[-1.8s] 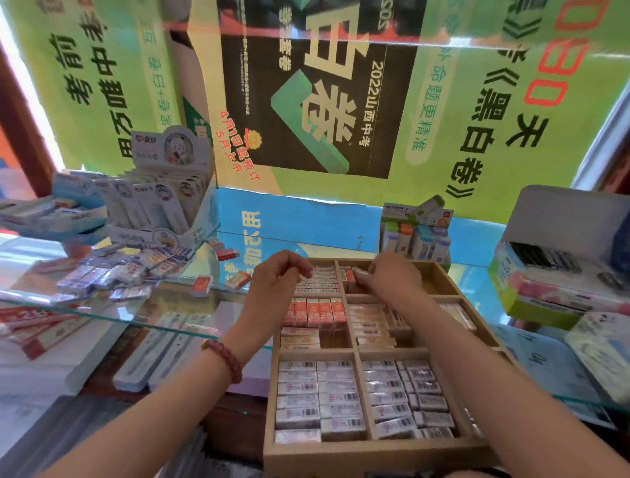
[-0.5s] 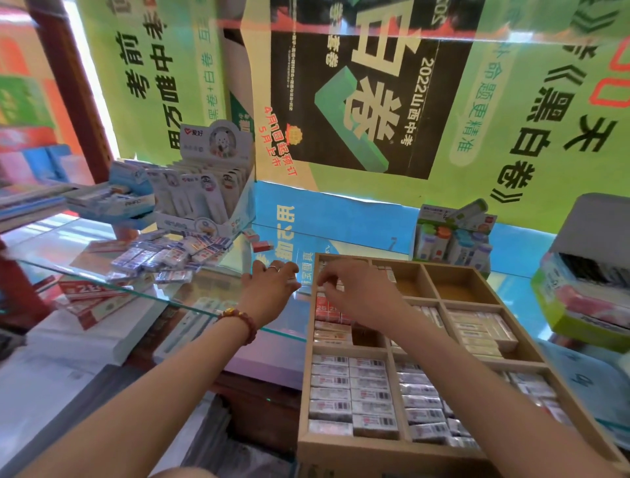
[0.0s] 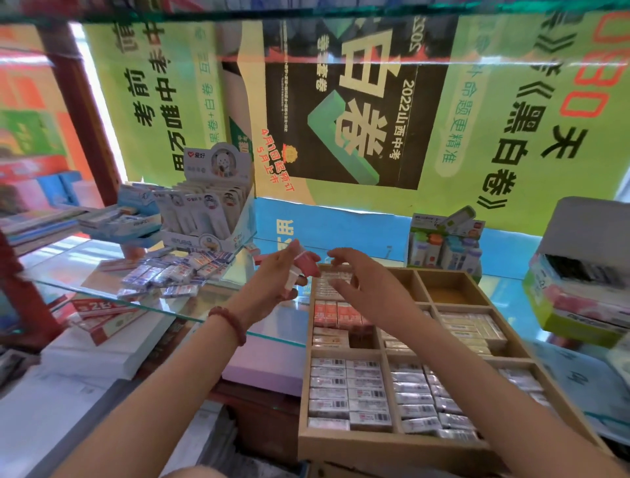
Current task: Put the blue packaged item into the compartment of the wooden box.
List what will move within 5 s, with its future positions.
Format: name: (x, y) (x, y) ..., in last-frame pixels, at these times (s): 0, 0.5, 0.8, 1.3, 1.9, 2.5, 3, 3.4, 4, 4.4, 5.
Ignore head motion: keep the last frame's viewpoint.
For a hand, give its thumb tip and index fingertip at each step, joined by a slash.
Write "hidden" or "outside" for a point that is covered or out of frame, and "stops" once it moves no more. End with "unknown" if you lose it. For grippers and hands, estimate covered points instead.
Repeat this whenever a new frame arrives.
red and white erasers: (304, 265) (351, 264) (351, 285) (385, 272) (393, 281) (398, 282) (393, 284) (387, 283) stops
red sleeved eraser: (262, 259) (262, 259) (262, 259) (262, 259) (262, 259) (262, 259) (262, 259) (264, 262) (267, 267) (269, 270) (381, 248)
left hand: (299, 238)/(320, 261) (344, 241)/(360, 273) (338, 238)/(353, 257) (364, 240)/(365, 254) (336, 280)/(324, 267) (336, 288)/(326, 271) (336, 292)/(327, 272) (292, 272)/(285, 256) (268, 258)/(272, 263) (276, 280)/(272, 267) (379, 257)/(383, 222)
right hand: (327, 276)/(325, 250) (346, 267)/(357, 259) (351, 269)/(360, 269) (378, 277)/(381, 269) (394, 273)/(407, 263) (397, 287)/(395, 267) (398, 280)/(393, 266) (392, 271)/(389, 245) (369, 275)/(364, 261) (360, 279)/(352, 273) (387, 240)/(378, 270)

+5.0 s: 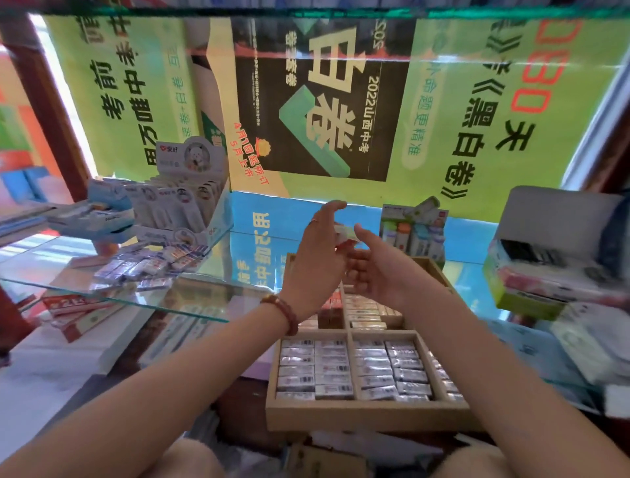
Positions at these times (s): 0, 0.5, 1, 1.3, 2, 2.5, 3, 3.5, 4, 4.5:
red sleeved eraser: (345, 235) (406, 234) (395, 245) (390, 252) (379, 264) (376, 267) (375, 267) (365, 269) (365, 269) hidden
left hand: (343, 243)/(347, 209) (382, 267)/(387, 217) (364, 283)/(363, 271) (370, 287)/(376, 267) (371, 289)/(380, 270) (368, 285)/(371, 277) (364, 284)/(369, 276) (338, 261)/(341, 259) (151, 261)/(134, 246) (154, 256)/(146, 242)
right hand: (351, 227)/(342, 255) (407, 223)/(408, 229) (375, 253)/(383, 250) (369, 253)/(374, 247) (380, 268)/(372, 255) (377, 273)/(381, 260) (381, 269)/(387, 274) (374, 250)/(373, 250) (219, 277)/(220, 276) (155, 266)/(167, 240)

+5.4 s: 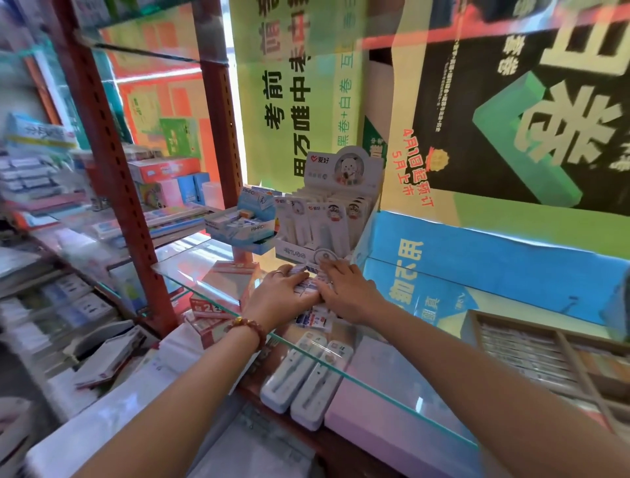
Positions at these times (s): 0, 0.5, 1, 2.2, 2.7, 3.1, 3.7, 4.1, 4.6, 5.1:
pile of blue packaged erasers: (310, 296) (319, 303) (392, 335) (436, 357) stops
pair of blue packaged erasers: hidden hidden hidden (541, 303) outside outside outside outside stops
blue and white packaged erasers: hidden hidden hidden hidden hidden hidden hidden hidden (433, 336) (440, 320)
left hand: (320, 288)/(307, 271) (327, 292)/(312, 270) (402, 321)/(378, 289) (465, 288)/(496, 307) outside (598, 372)/outside (597, 368)/(625, 369) (468, 345)/(468, 331) (444, 372)/(432, 352) (431, 315)/(416, 311)
right hand: (317, 277)/(319, 257) (326, 281)/(328, 264) (402, 308)/(400, 304) (582, 300)/(569, 320) outside outside/(616, 343) outside outside/(611, 363) (589, 393)/(559, 391) (567, 383)/(533, 358)

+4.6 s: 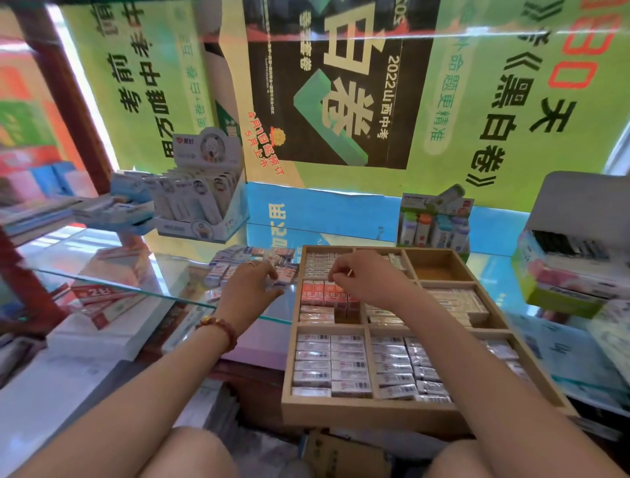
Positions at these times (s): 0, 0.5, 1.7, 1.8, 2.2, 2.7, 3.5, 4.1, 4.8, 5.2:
blue and white packaged erasers: (273, 266) (271, 253) (355, 239) (363, 239) (379, 257) (376, 271) (386, 273) (389, 268) (393, 263) (393, 263)
left hand: (281, 288)/(274, 278) (264, 251)/(254, 250) (340, 248)/(349, 224) (351, 248)/(360, 223) (360, 256)/(377, 242) (356, 270)/(370, 260) (355, 269)/(365, 271) (320, 266)/(333, 269) (269, 295)/(259, 267) (265, 295)/(258, 281)
right hand: (336, 272)/(329, 277) (327, 270)/(316, 262) (348, 249)/(349, 216) (357, 250)/(357, 218) (387, 261)/(374, 246) (382, 269)/(372, 257) (390, 269)/(392, 270) (389, 261)/(397, 262) (293, 265)/(286, 268) (274, 292)/(275, 283)

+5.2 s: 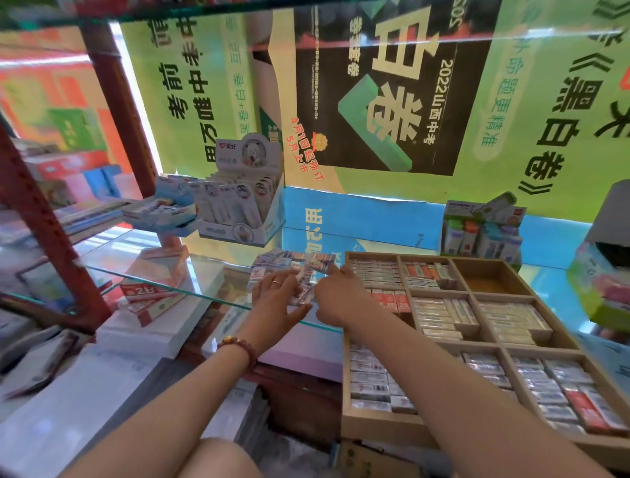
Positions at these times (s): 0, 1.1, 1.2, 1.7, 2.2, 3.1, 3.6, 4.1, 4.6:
small stack of blue packaged erasers: hidden (313, 273) (311, 275) (305, 284) (306, 276) (359, 243) (406, 238) (412, 236) (397, 240)
left hand: (309, 301)/(302, 287) (315, 294)/(318, 268) (307, 289)/(319, 269) (241, 279)/(243, 261) (267, 278)/(258, 268) (359, 249)/(348, 232) (409, 252)/(401, 222) (407, 241)/(408, 227) (385, 239)/(384, 219)
right hand: (320, 298)/(319, 289) (316, 292)/(295, 255) (318, 290)/(292, 251) (299, 299)/(294, 285) (297, 283)/(305, 268) (361, 254)/(372, 233) (408, 252)/(429, 233) (418, 244)/(424, 228) (393, 234)/(395, 212)

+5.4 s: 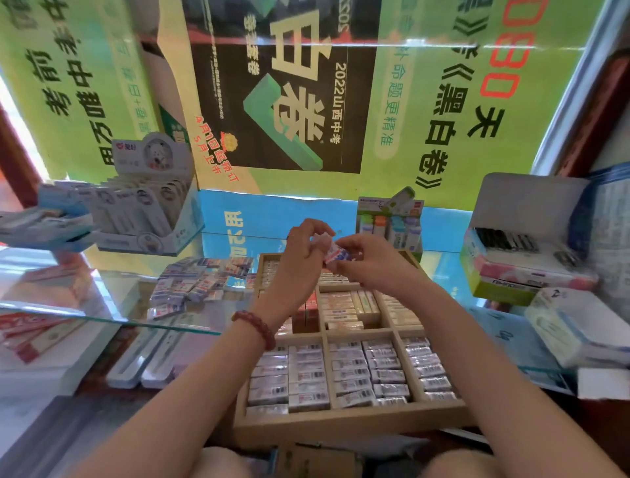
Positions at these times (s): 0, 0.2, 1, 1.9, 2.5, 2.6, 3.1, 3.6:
small stack of blue packaged erasers: (331, 250) (383, 244) (377, 266) (372, 266) stops
blue packaged eraser: hidden hidden hidden hidden (180, 299) (180, 297) (176, 286) (222, 244)
left hand: (324, 234)/(332, 232) (349, 262)/(346, 239) (317, 264)/(321, 260) (199, 309)/(183, 286) (181, 300)/(174, 294) (178, 300)/(171, 288) (180, 288)/(172, 275) (226, 248)/(230, 228)
right hand: (326, 264)/(326, 248) (378, 252)/(384, 248) (370, 263)/(388, 281) (242, 276)/(234, 272) (206, 295)/(205, 275) (211, 292)/(204, 267) (215, 307)/(209, 273) (215, 259)/(203, 253)

